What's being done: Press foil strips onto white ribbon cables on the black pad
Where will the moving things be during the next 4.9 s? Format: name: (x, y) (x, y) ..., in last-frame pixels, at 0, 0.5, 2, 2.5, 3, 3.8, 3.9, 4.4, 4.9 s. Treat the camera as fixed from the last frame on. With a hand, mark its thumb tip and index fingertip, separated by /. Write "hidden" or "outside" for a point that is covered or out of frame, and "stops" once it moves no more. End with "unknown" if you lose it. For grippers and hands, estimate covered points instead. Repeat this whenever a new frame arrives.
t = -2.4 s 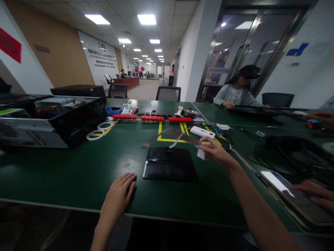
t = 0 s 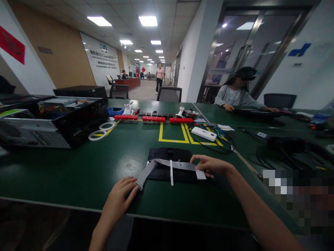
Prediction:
white ribbon cable with silver foil strip: (167, 164) (169, 169) (173, 172) (174, 172) (170, 171) (205, 111) (218, 113) (226, 133) (225, 127)
left hand: (137, 187)/(140, 187) (155, 201)/(155, 213) (179, 196)/(173, 173) (180, 192)/(174, 173) (131, 183)/(132, 173) (134, 183)/(136, 174) stops
right hand: (196, 169)/(192, 165) (196, 173)/(191, 168) (195, 175)/(192, 170) (195, 175)/(192, 170) (196, 175)/(192, 170) (216, 136)/(221, 134) (224, 137)/(230, 135) (229, 148)/(233, 146) (231, 138)/(233, 133)

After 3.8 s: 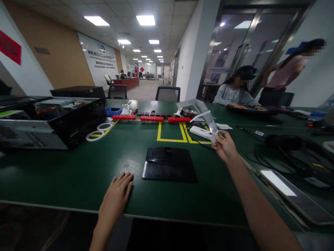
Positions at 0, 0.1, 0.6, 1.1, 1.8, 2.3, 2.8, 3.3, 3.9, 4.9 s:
white ribbon cable with silver foil strip: (202, 109) (216, 112) (224, 132) (222, 126) (192, 157) (169, 169) (173, 169) (173, 169) (172, 169) (168, 169)
left hand: (132, 184)/(133, 174) (132, 184)/(134, 175) (132, 184)/(133, 175) (132, 183)/(134, 174) (130, 183)/(133, 174) (131, 181)/(134, 174) (176, 191)/(174, 172) (177, 194)/(172, 172) (177, 194)/(173, 172) (135, 183)/(137, 174)
right hand: (214, 135)/(218, 132) (222, 135)/(228, 134) (227, 147)/(231, 145) (228, 137)/(230, 132) (219, 157)/(212, 153) (193, 170)/(189, 166) stops

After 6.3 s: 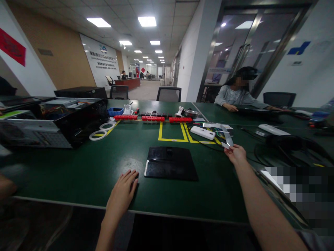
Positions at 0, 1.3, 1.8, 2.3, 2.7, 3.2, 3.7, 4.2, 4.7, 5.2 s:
white ribbon cable with silver foil strip: (226, 134) (231, 126) (218, 128) (214, 108) (201, 87) (168, 171) (171, 168) stops
left hand: (138, 180)/(139, 172) (137, 180)/(139, 172) (138, 180)/(140, 172) (137, 180)/(140, 172) (136, 180)/(139, 172) (131, 177)/(135, 172) (167, 185)/(170, 171) (177, 189)/(173, 169) unknown
right hand: (229, 148)/(233, 144) (245, 141)/(243, 135) (226, 141)/(224, 135) (226, 127)/(224, 122) (223, 131)/(229, 124) (193, 169)/(190, 167) stops

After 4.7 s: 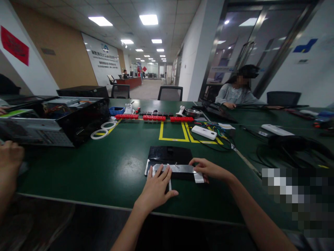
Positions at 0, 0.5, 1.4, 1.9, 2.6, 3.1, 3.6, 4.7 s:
white ribbon cable with silver foil strip: (173, 168) (173, 168) (168, 168) (182, 122) (223, 130) (223, 129) (222, 126) (179, 174)
right hand: (192, 169)/(190, 167) (192, 169)/(191, 167) (192, 169)/(189, 166) (206, 136)/(205, 132) (227, 142)/(231, 139) (227, 137)/(226, 132) (230, 134)/(228, 130) (221, 171)/(216, 167)

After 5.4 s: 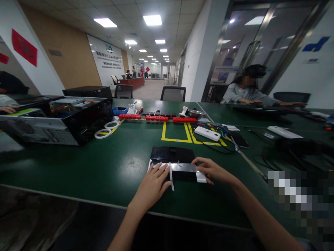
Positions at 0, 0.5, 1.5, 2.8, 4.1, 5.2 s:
white ribbon cable with silver foil strip: (173, 167) (174, 168) (170, 168) (224, 131) (193, 170) (175, 168)
left hand: (171, 182)/(172, 167) (179, 190)/(175, 169) (143, 178)/(146, 172) (143, 178)/(146, 172) (142, 178)/(146, 172) (177, 191)/(176, 172)
right hand: (195, 167)/(192, 166) (193, 168)/(190, 167) (194, 169)/(191, 167) (231, 143)/(235, 142) (214, 160)/(211, 156) (193, 170)/(193, 167)

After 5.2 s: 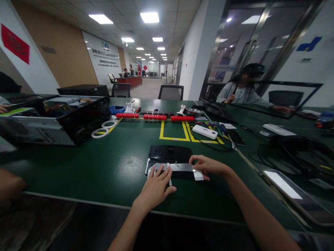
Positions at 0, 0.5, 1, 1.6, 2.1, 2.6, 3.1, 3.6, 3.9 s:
white ribbon cable with silver foil strip: (173, 167) (171, 167) (169, 166) (235, 109) (258, 135) (201, 119) (175, 164) (171, 167) (174, 166)
left hand: (176, 189)/(174, 170) (166, 180)/(168, 162) (144, 178)/(148, 171) (143, 178)/(147, 171) (143, 178)/(147, 171) (143, 177)/(147, 171) (139, 175)/(143, 170) (145, 174)/(149, 167) (176, 183)/(174, 168)
right hand: (192, 168)/(191, 165) (192, 168)/(191, 165) (192, 167)/(191, 164) (236, 132)/(243, 131) (254, 143)/(263, 140) (217, 136)/(217, 133) (202, 163)/(199, 160) (194, 169)/(193, 166) (193, 169)/(193, 165)

